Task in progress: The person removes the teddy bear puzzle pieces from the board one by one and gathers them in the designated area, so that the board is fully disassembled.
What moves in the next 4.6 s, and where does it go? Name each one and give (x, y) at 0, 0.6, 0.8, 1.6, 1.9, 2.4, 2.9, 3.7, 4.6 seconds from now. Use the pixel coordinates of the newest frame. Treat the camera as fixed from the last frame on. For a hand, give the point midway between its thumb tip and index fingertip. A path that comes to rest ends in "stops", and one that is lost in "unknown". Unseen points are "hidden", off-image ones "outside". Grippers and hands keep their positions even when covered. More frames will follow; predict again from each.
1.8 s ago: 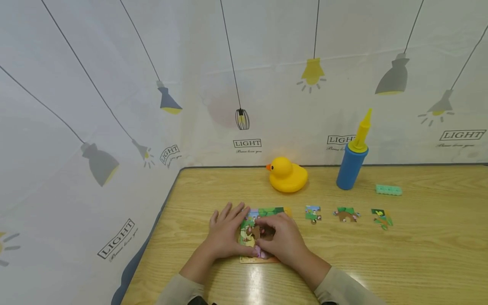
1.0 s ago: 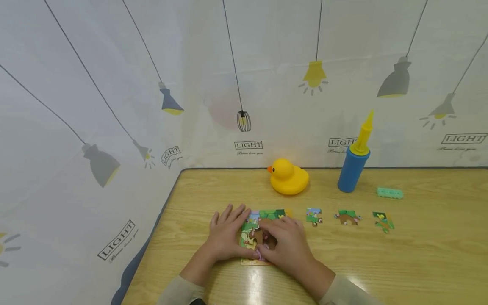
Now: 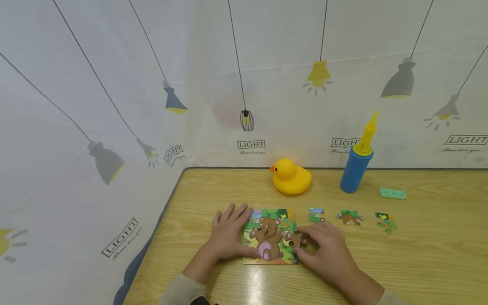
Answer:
cream and brown puzzle piece with bear paw: (294, 240) (323, 240) stops
right hand: (292, 236) (321, 238) (321, 238) (318, 238) (319, 237) (316, 238) (300, 241) (272, 236) (262, 229)

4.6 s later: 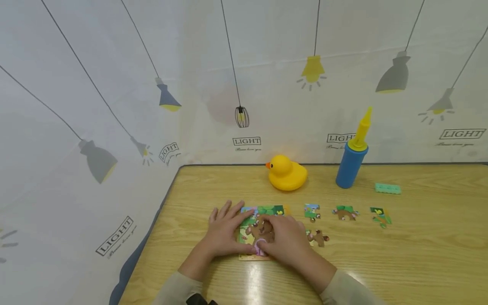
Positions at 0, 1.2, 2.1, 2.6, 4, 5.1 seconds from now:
brown puzzle piece with bear torso: (264, 231) (264, 230) (266, 229) (266, 232) (301, 252) (355, 238)
right hand: (258, 225) (260, 227) (259, 224) (258, 225) (292, 247) (342, 233)

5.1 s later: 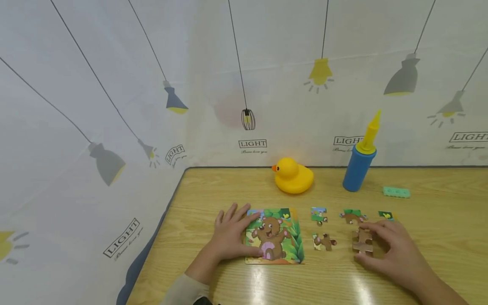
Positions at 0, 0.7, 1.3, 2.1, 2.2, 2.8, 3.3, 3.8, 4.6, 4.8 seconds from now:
right hand: (350, 237) (348, 237) (351, 241) (324, 237) (320, 237) (286, 230) (284, 229) (284, 231) stops

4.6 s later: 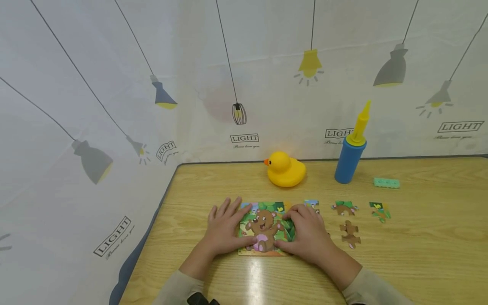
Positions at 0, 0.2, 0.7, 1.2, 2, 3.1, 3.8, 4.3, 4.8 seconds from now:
green leafy puzzle piece with bear paw: (284, 228) (284, 228) (284, 228) (284, 228) (284, 228) (284, 228) (281, 229) (278, 229) (274, 233)

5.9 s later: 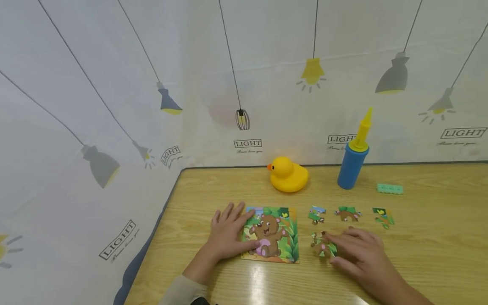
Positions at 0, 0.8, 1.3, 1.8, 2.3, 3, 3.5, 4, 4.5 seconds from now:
green leafy puzzle piece with bear paw: (325, 248) (373, 246) (395, 246) (394, 244) (394, 246) (392, 245) (391, 245) stops
right hand: (323, 243) (369, 245) (390, 242) (389, 241) (390, 240) (386, 239) (384, 238) (385, 235) (365, 236)

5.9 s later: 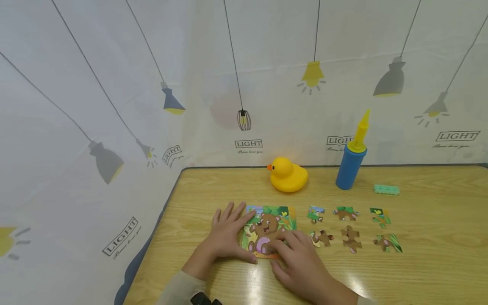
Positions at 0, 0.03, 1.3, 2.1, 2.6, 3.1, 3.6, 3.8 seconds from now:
right hand: (269, 250) (268, 250) (251, 235) stops

